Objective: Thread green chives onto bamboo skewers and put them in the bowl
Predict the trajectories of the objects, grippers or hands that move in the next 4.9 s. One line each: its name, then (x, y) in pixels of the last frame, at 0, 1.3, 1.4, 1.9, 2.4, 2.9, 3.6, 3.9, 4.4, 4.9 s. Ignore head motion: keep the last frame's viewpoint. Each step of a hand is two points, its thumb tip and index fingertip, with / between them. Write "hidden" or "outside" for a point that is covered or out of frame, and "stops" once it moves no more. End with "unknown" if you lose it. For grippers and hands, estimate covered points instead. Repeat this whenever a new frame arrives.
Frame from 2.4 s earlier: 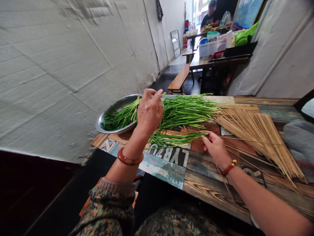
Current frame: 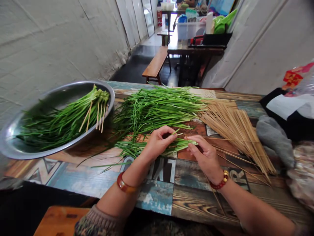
bamboo skewer threaded with green chives: (176, 146) (174, 154) stops
single green chive stalk: (171, 134) (173, 139) (173, 138) stops
left hand: (180, 136)/(177, 139) (182, 141)/(180, 142) (183, 141)/(180, 142) (183, 141)/(181, 142) (183, 141)/(181, 142) (183, 140)/(182, 143) (182, 141)/(181, 143) (183, 142)/(182, 141) (182, 140)/(181, 144) (183, 141)/(182, 146)
right hand: (189, 145)/(185, 140) (187, 149)/(181, 142) (187, 149)/(181, 142) (187, 150)/(181, 142) (187, 150)/(181, 143) (188, 150)/(181, 142) (188, 150)/(185, 133) (187, 150)/(184, 137) (188, 151)/(184, 138) (187, 151)/(184, 140)

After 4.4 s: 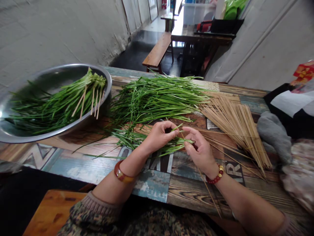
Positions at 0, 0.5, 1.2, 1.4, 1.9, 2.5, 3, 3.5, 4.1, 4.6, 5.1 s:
bamboo skewer threaded with green chives: (172, 146) (172, 146) (171, 146) (171, 145) (171, 145) (171, 146) (171, 146) (171, 140) (170, 138) (170, 141) (170, 141)
single green chive stalk: (173, 129) (174, 131) (175, 134) (175, 131) (174, 132) (174, 133) (174, 133) (172, 128) (165, 122) (171, 127) (170, 126)
left hand: (180, 131)/(179, 135) (182, 133)/(180, 137) (182, 136)/(180, 139) (182, 133)/(181, 137) (182, 133)/(180, 137) (182, 136)/(178, 140) (182, 136)/(179, 140) (180, 131)/(176, 136) (174, 125)/(175, 125) (177, 126)/(179, 128) (176, 125)/(175, 128)
right hand: (186, 142)/(183, 129) (185, 143)/(183, 131) (184, 142)/(185, 129) (184, 141)/(186, 128) (182, 141)/(184, 128) (182, 142)/(181, 136) (181, 141)/(184, 132) (183, 141)/(180, 146) stops

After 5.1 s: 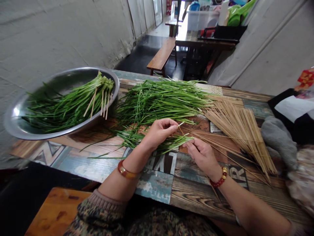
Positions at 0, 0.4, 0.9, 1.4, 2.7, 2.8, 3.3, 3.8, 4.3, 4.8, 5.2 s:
bamboo skewer threaded with green chives: (174, 142) (174, 142) (174, 143) (174, 143) (174, 142) (174, 142) (175, 144) (173, 140) (175, 136) stops
single green chive stalk: (174, 127) (174, 127) (175, 128) (175, 128) (178, 133) (178, 134) (180, 136) hidden hidden hidden hidden
left hand: (181, 127)/(179, 130) (180, 127)/(179, 130) (180, 127)/(179, 131) (180, 129)/(178, 131) (182, 132)/(184, 134) (184, 133)/(184, 136) (187, 136)/(182, 143) (184, 135)/(179, 140) (179, 115)/(181, 116) (178, 113)/(179, 115) (183, 123)/(184, 123)
right hand: (187, 143)/(183, 148) (187, 144)/(183, 148) (187, 144)/(182, 148) (187, 144)/(183, 148) (187, 144)/(182, 147) (186, 143)/(182, 147) (186, 143)/(183, 148) (184, 139)/(182, 147) (189, 135)/(185, 141) (191, 135)/(187, 142) (188, 138)/(185, 144)

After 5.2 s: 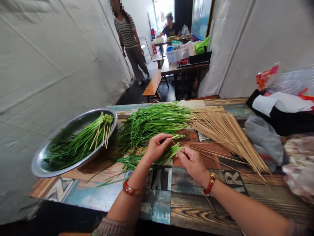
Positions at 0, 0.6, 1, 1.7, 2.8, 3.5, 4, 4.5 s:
single green chive stalk: (173, 138) (169, 142) (169, 142) (169, 141) (169, 140) (169, 143) (171, 146) (171, 145)
left hand: (170, 139)/(173, 139) (169, 142)/(170, 146) (168, 142)/(169, 146) (168, 142)/(170, 146) (170, 141)/(170, 144) (171, 143)/(170, 147) (173, 146)/(172, 150) (172, 145)/(173, 149)

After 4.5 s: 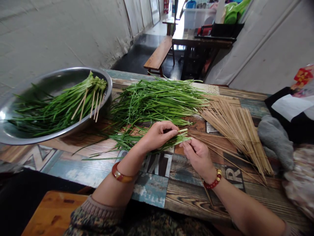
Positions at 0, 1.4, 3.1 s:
single green chive stalk: (178, 132) (175, 126) hidden
left hand: (179, 132)/(179, 136) (178, 128)/(177, 130) (170, 123)/(173, 123)
right hand: (183, 143)/(178, 147) (183, 145)/(176, 145) (182, 143)/(179, 135)

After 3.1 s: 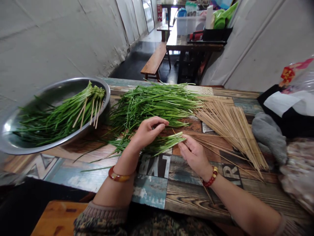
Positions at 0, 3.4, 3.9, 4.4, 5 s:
left hand: (166, 126)/(169, 126) (172, 133)/(173, 137) (173, 135)/(174, 139) (173, 136)/(176, 136) (174, 138)/(173, 144)

